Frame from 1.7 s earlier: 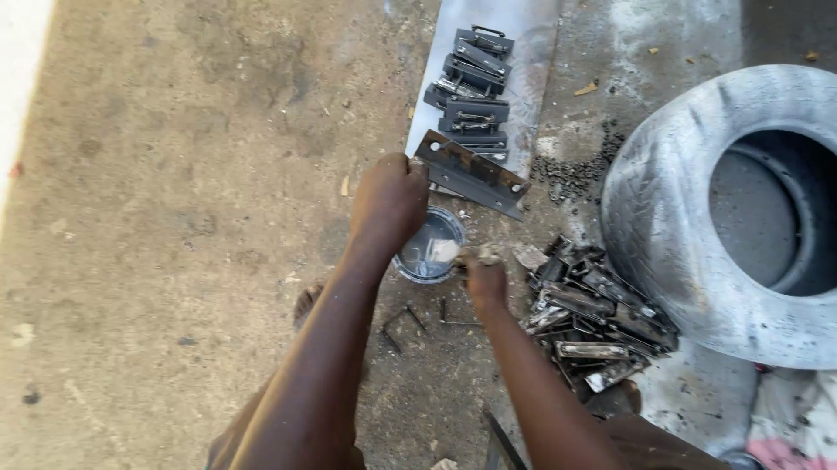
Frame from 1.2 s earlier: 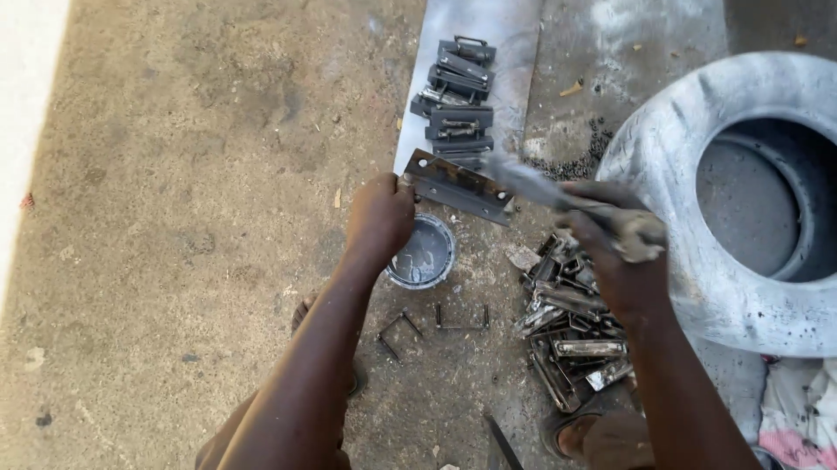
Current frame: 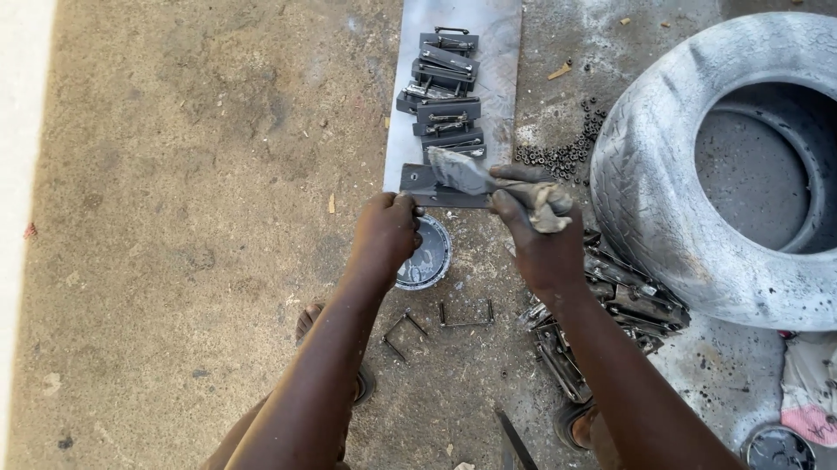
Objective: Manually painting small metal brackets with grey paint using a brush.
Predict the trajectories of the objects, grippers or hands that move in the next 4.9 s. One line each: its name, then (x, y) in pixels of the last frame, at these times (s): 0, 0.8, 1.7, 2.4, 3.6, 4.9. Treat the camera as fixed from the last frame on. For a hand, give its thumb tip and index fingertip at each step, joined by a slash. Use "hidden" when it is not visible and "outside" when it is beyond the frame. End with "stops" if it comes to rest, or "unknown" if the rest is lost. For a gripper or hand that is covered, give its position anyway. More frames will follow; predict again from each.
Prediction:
paintbrush with rag-wrapped handle: (502, 187) (493, 183) (596, 149) (595, 161) (546, 157) (623, 153)
metal angle bracket with holes: (445, 187) (443, 180) (451, 164) (446, 170) (464, 176) (458, 162)
left hand: (406, 201)/(421, 214) (405, 195)/(421, 205) (397, 191)/(402, 195) (392, 190)/(390, 201) (410, 192)/(408, 203) (405, 185)/(402, 197)
right hand: (492, 195)/(488, 189) (486, 187)/(481, 179) (592, 149)/(595, 136) (593, 170)/(588, 154) (547, 172)/(553, 143) (617, 161)/(624, 140)

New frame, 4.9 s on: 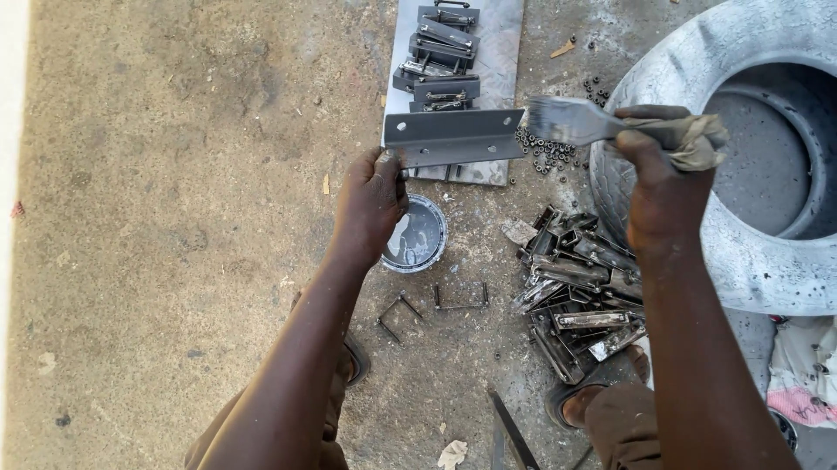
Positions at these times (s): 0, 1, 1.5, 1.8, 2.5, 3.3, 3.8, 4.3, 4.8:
paintbrush with rag-wrapped handle: (625, 129) (568, 173) (567, 168) (607, 177) (471, 230) (517, 202) (531, 182) (484, 219) (498, 190)
metal angle bracket with holes: (454, 138) (475, 190) (469, 184) (447, 157) (465, 191) (467, 203) (433, 170) (448, 200) (445, 202)
left hand: (398, 161)/(396, 175) (432, 190)/(440, 194) (429, 189)/(439, 188) (384, 155)/(398, 167) (442, 209)/(448, 214) (442, 215)/(451, 231) (398, 184)/(404, 198) (432, 205)/(435, 220) (433, 204)/(426, 219)
right hand: (619, 137)/(626, 115) (558, 176)/(560, 177) (578, 155)/(572, 150) (606, 171)/(605, 172) (461, 234)/(464, 212) (500, 204)/(512, 192) (526, 191)/(521, 172) (493, 227)/(470, 213) (493, 198)/(494, 197)

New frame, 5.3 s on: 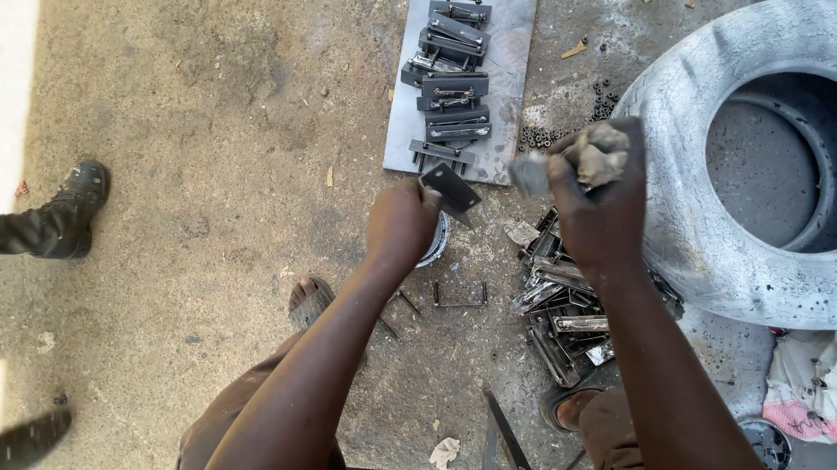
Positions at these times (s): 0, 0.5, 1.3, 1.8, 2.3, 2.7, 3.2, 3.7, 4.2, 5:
paintbrush with rag-wrapped handle: (566, 164) (468, 222) (469, 234) (539, 177) (512, 183) (521, 182) (566, 158) (657, 141) (572, 186) (432, 317)
metal angle bracket with holes: (450, 192) (462, 185) (463, 213) (465, 211) (463, 183) (466, 186) (467, 179) (465, 165) (447, 136) (448, 124)
left hand: (434, 195)/(432, 211) (444, 199)/(447, 218) (443, 225)/(451, 226) (430, 200)/(434, 199) (421, 178)/(426, 179) (422, 177)/(427, 176) (416, 172)/(425, 172) (415, 173)/(415, 178) (414, 176)/(416, 176) (428, 194)/(434, 184)
right hand: (556, 158)/(571, 145) (456, 223)/(468, 208) (481, 240)/(478, 240) (553, 156)/(538, 169) (514, 168)/(502, 175) (532, 156)/(520, 172) (577, 141)/(566, 151) (670, 124)/(669, 135) (558, 198)/(553, 186) (398, 335)/(399, 339)

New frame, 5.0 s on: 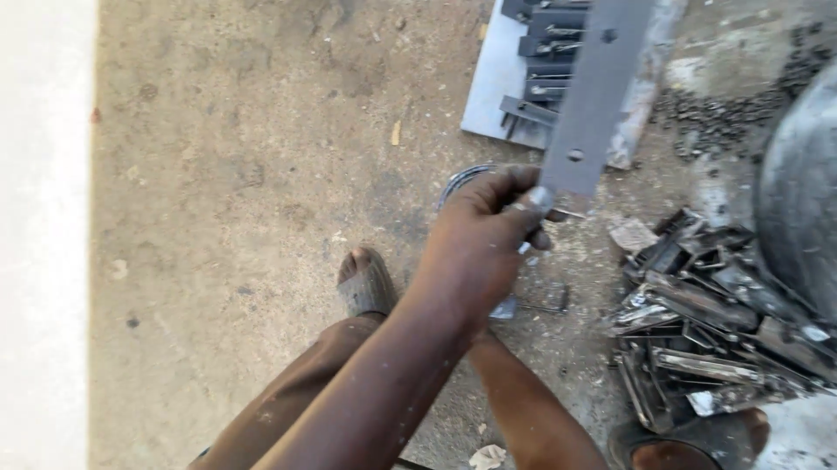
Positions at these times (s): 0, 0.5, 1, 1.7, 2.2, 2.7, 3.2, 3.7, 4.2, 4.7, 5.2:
paintbrush with rag-wrapped handle: (494, 311) (534, 347) (830, 371) outside outside outside (814, 325) (829, 245) (681, 305) (737, 238) (685, 272)
metal angle bracket with holes: (599, 89) (654, 116) (673, 90) (723, 169) (719, 175) (714, 169) (732, 179) (702, 235) (646, 339) (695, 211) (638, 219)
U-shaped two-bolt metal clamp: hidden hidden (769, 330) (817, 244) (799, 239) (792, 239) (773, 227) (717, 239) (632, 348) (653, 216) (594, 205)
left hand: (543, 199)/(552, 181) (569, 210)/(586, 194) (568, 185)/(577, 168) (594, 211)/(609, 192) (597, 211)/(615, 191) (592, 206)/(608, 184) (612, 217)/(627, 194) (622, 241)/(639, 230) (613, 290)/(637, 301) (618, 239)/(578, 228) (657, 258)/(582, 260)
right hand: (453, 324)/(454, 328) (490, 345)/(491, 346) (791, 290)/(770, 279) outside/(820, 234) outside/(809, 227) (827, 239)/(793, 223) (802, 227)/(771, 221) (776, 233)/(811, 238) (713, 338)/(663, 278) (688, 261)/(716, 235) (626, 275)/(641, 277)

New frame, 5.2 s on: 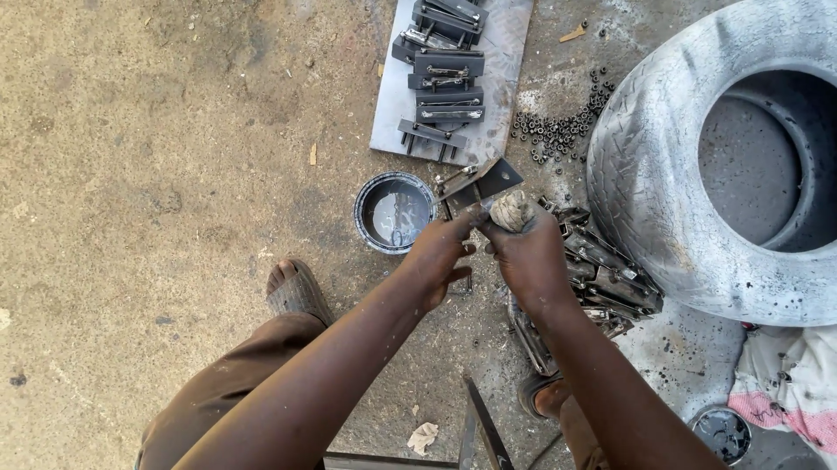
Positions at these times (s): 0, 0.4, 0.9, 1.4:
paintbrush with rag-wrapped handle: (510, 213) (510, 216) (515, 209) (409, 200)
metal angle bracket with holes: (481, 184) (478, 178) (383, 141) (369, 100)
U-shaped two-bolt metal clamp: (458, 181) (462, 168) (376, 120) (345, 72)
left hand: (490, 204)/(460, 226) (487, 215)/(448, 203) (404, 167)/(318, 138) (378, 111)/(322, 135)
right hand: (477, 220)/(488, 222) (467, 217)/(480, 212) (505, 197)/(512, 216) (404, 206)/(410, 211)

